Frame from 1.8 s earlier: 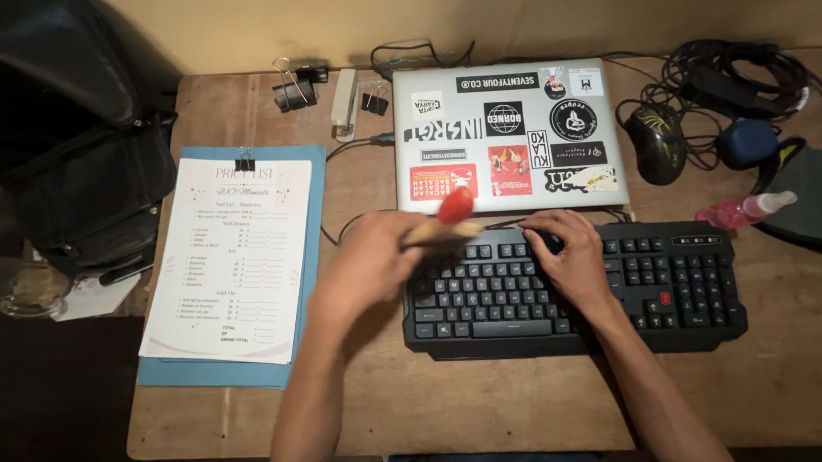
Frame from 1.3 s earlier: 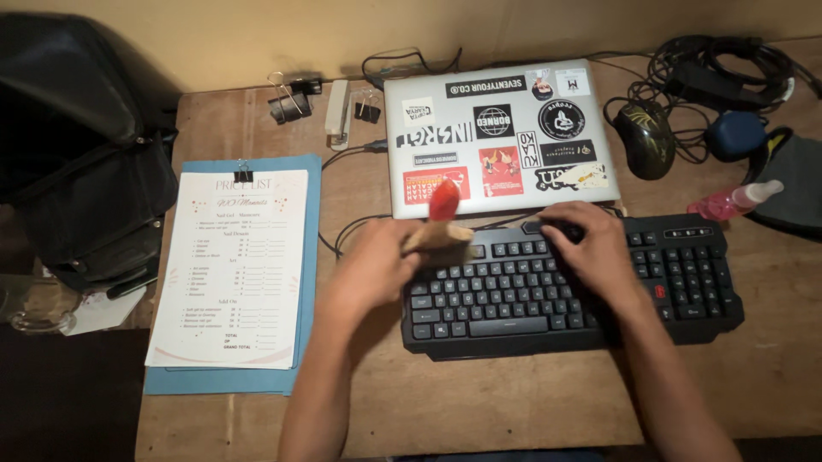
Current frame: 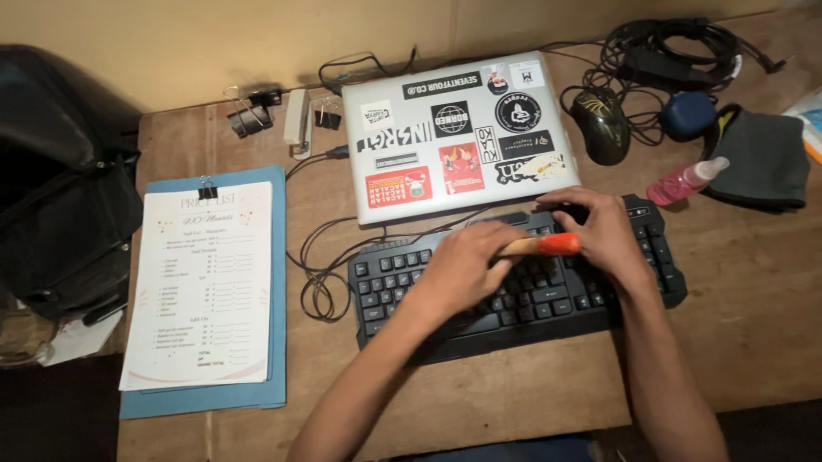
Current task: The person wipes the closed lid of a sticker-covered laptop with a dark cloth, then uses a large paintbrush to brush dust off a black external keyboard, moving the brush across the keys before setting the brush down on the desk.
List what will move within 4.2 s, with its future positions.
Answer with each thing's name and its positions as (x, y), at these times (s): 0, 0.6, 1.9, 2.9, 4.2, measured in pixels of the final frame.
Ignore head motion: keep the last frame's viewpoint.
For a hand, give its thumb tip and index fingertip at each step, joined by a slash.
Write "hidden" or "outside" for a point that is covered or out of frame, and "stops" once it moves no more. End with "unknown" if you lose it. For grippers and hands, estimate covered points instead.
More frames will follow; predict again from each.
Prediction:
wooden paintbrush with red-tipped handle: (516, 248) (508, 242) (561, 312) (539, 299) (492, 234)
left hand: (512, 261)/(525, 238) (490, 254)/(508, 230) (543, 323)/(561, 307) (518, 309)/(541, 292) (479, 257)/(483, 240)
right hand: (555, 216)/(545, 199) (546, 221)/(541, 203) (530, 237)/(539, 214) (532, 224)/(541, 209) (540, 219)/(550, 207)

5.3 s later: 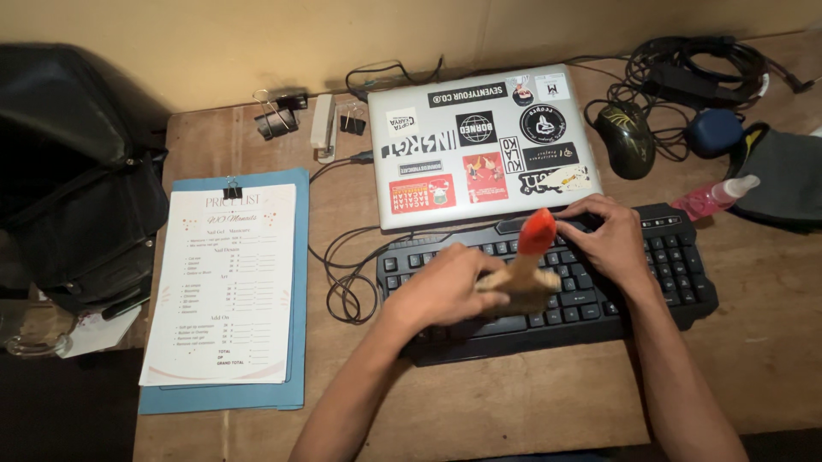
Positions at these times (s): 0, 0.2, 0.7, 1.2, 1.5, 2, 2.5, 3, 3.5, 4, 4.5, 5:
wooden paintbrush with red-tipped handle: (524, 272) (517, 271) (499, 260) (462, 242) (489, 281) (469, 255) (469, 292) (453, 266) (435, 254) (428, 265) (412, 236) (498, 298)
left hand: (503, 302)/(511, 278) (498, 307)/(503, 284) (482, 277)/(486, 269) (459, 258)/(458, 238) (467, 302)/(474, 284) (453, 271)/(461, 247) (455, 325)/(455, 304) (439, 281)/(421, 279) (429, 282)/(416, 267) (414, 299)/(405, 285) (406, 252)/(384, 249) (483, 325)/(485, 293)
right hand: (557, 226)/(566, 214) (554, 227)/(565, 214) (538, 232)/(541, 209) (515, 231)/(514, 222) (511, 239)/(510, 223) (509, 235)/(507, 223) stops

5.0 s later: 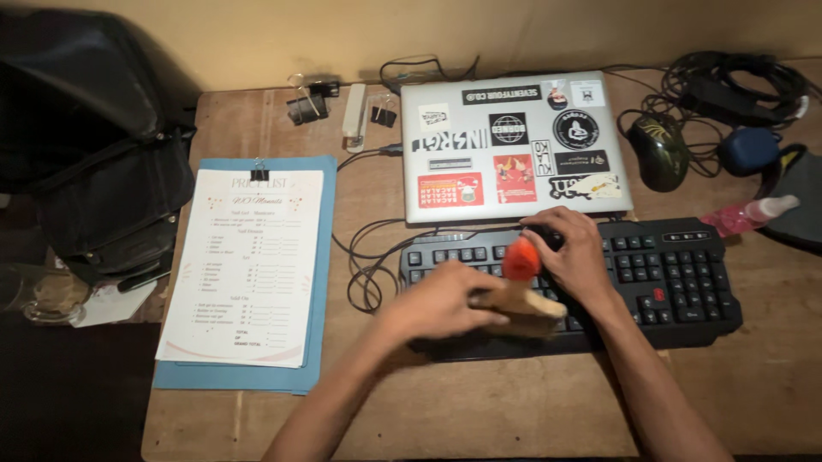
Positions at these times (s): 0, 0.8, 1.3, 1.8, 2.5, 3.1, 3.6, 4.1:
wooden paintbrush with red-tipped handle: (518, 298) (538, 325) (546, 334) (455, 276) (474, 243) (474, 242) (484, 211) (774, 243)
left hand: (501, 323)/(503, 292) (509, 348)/(525, 333) (523, 353)/(540, 329) (432, 304)/(442, 290) (468, 273)/(468, 248) (465, 272)/(440, 263) (484, 241)/(455, 237) (626, 259)/(624, 234)
right hand: (524, 235)/(527, 222) (521, 236)/(524, 224) (521, 236)/(523, 224) (522, 236)/(524, 224) (524, 237)/(524, 226) (522, 237)/(524, 227) (546, 225)/(546, 204) (814, 256)/(809, 247)

